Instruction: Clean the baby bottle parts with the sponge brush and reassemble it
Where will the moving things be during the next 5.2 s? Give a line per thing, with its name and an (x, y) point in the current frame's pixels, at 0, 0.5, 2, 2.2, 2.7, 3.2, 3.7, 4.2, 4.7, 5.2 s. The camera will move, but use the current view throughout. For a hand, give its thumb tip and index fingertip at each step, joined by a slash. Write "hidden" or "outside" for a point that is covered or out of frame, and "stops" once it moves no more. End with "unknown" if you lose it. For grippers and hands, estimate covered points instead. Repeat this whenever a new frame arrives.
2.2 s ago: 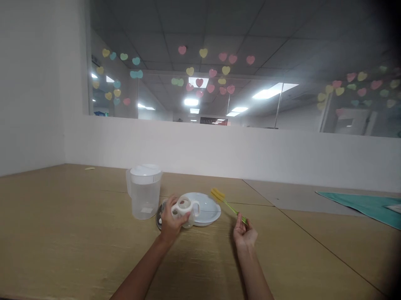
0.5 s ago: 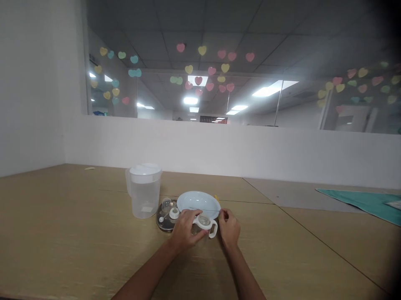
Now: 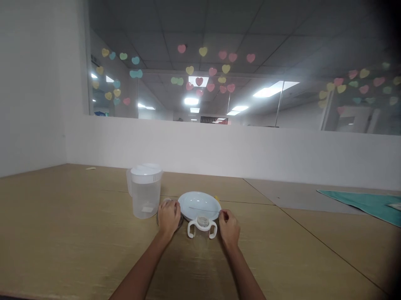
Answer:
thin wire straw brush: (202, 209) (202, 209) (221, 199) (232, 211) (233, 223) (223, 213) (214, 204) stops
left hand: (177, 204)/(179, 205) (168, 214)/(169, 212) (199, 201)/(201, 198) (198, 203)/(200, 198) (197, 206)/(200, 204) (197, 205)/(198, 205) (194, 204)/(197, 200) (195, 205)/(198, 204) stops
right hand: (222, 211)/(219, 212) (222, 211)/(219, 213) (237, 195)/(235, 198) (241, 197)/(240, 200) (232, 198)/(228, 204) (239, 198)/(233, 203) stops

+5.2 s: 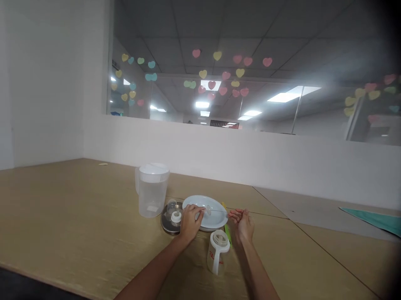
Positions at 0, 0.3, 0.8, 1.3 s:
right hand: (245, 205)/(238, 210) (244, 204)/(236, 210) (244, 204)/(236, 210) (239, 203)/(230, 208)

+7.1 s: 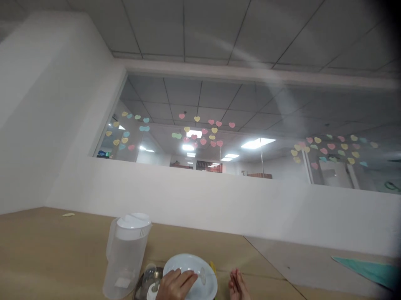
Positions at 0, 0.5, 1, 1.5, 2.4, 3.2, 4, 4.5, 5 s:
clear straw insert with white weighted ball: (200, 276) (187, 262) (186, 272) (180, 279) (174, 256) (175, 262) (187, 288) (188, 299) (190, 297)
left hand: (189, 280)/(197, 274) (176, 265)/(185, 256) (182, 264)/(187, 265) (176, 276)/(183, 276) (175, 258)/(177, 258) (178, 259)/(181, 255) (180, 283)/(190, 279) (160, 280)/(161, 272) (157, 273)/(159, 269)
right hand: (235, 269)/(235, 270) (237, 267)/(239, 274) (227, 265)/(232, 269) (212, 265)/(214, 263) (225, 278)/(215, 272) outside/(192, 279) outside/(191, 294) outside/(190, 279) outside/(188, 292)

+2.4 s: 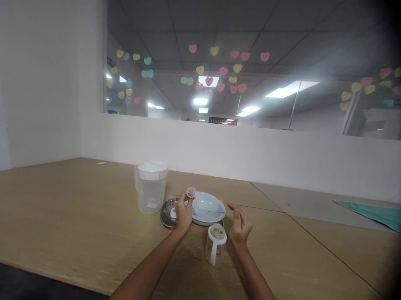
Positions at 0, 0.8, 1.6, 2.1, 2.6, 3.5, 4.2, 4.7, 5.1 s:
clear baby bottle with white handles: (216, 243) (203, 227) (203, 229) (204, 230) (204, 229) (203, 229) (204, 229) (205, 229) (209, 237)
clear straw insert with white weighted ball: (191, 194) (192, 199) (203, 214) (204, 222) (205, 220) (205, 219) (206, 220) (206, 220) hidden
white bottle collar with nipple: (174, 213) (174, 213) (174, 213) hidden hidden (185, 205) (189, 207) (202, 205) (218, 218)
left hand: (192, 196)/(193, 196) (195, 197)/(197, 195) (196, 211)/(205, 209) (181, 208)/(181, 203) (178, 203)/(179, 201) (183, 205)/(187, 201) (185, 204)/(190, 201) (195, 206)/(198, 205) (212, 226)/(217, 225)
right hand: (237, 212)/(228, 207) (199, 227)/(207, 210) (201, 227)/(206, 218) (199, 226)/(205, 210) (200, 224)/(204, 217) (200, 222)/(203, 216) (201, 223)/(202, 215) (205, 226)/(208, 207) (214, 220)/(220, 208)

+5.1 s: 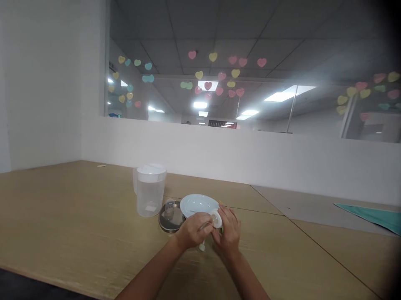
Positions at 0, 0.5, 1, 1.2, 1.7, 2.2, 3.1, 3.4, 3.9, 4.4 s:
white bottle collar with nipple: (216, 219) (224, 217) (222, 218) (229, 217) (227, 218) (222, 219) (213, 220) (214, 220) (212, 219) (210, 220)
left hand: (210, 228)/(216, 227) (215, 228)/(216, 234) (214, 222)/(219, 223) (211, 219)/(214, 208) (210, 222)/(214, 223) (210, 224)/(214, 223) (212, 237)/(210, 206) (213, 237)/(210, 206) (214, 239)/(213, 209) (214, 237)/(209, 206)
right hand: (213, 222)/(218, 210) (224, 218)/(225, 215) (220, 219)/(223, 212) (222, 215)/(230, 210) (219, 216)/(227, 210) (216, 219)/(221, 213) (211, 223)/(211, 218) (213, 223)/(215, 208) (218, 222)/(214, 211) (209, 231)/(210, 219)

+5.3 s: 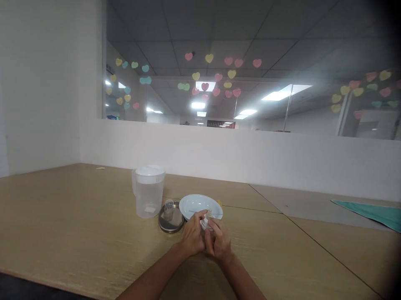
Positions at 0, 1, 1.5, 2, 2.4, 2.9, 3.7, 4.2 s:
white bottle collar with nipple: (206, 221) (211, 220) (210, 218) (215, 219) (211, 219) stops
left hand: (210, 232)/(206, 212) (213, 238)/(206, 209) (211, 232)/(206, 208) (209, 229)/(206, 213) (207, 231)/(208, 213) (211, 236)/(207, 209) (182, 203)/(179, 193) (176, 213)/(173, 205)
right hand: (209, 230)/(208, 221) (221, 216)/(219, 211) (212, 221)/(211, 208) (210, 217)/(217, 210) (214, 219)/(213, 213) (220, 215)/(214, 213) stops

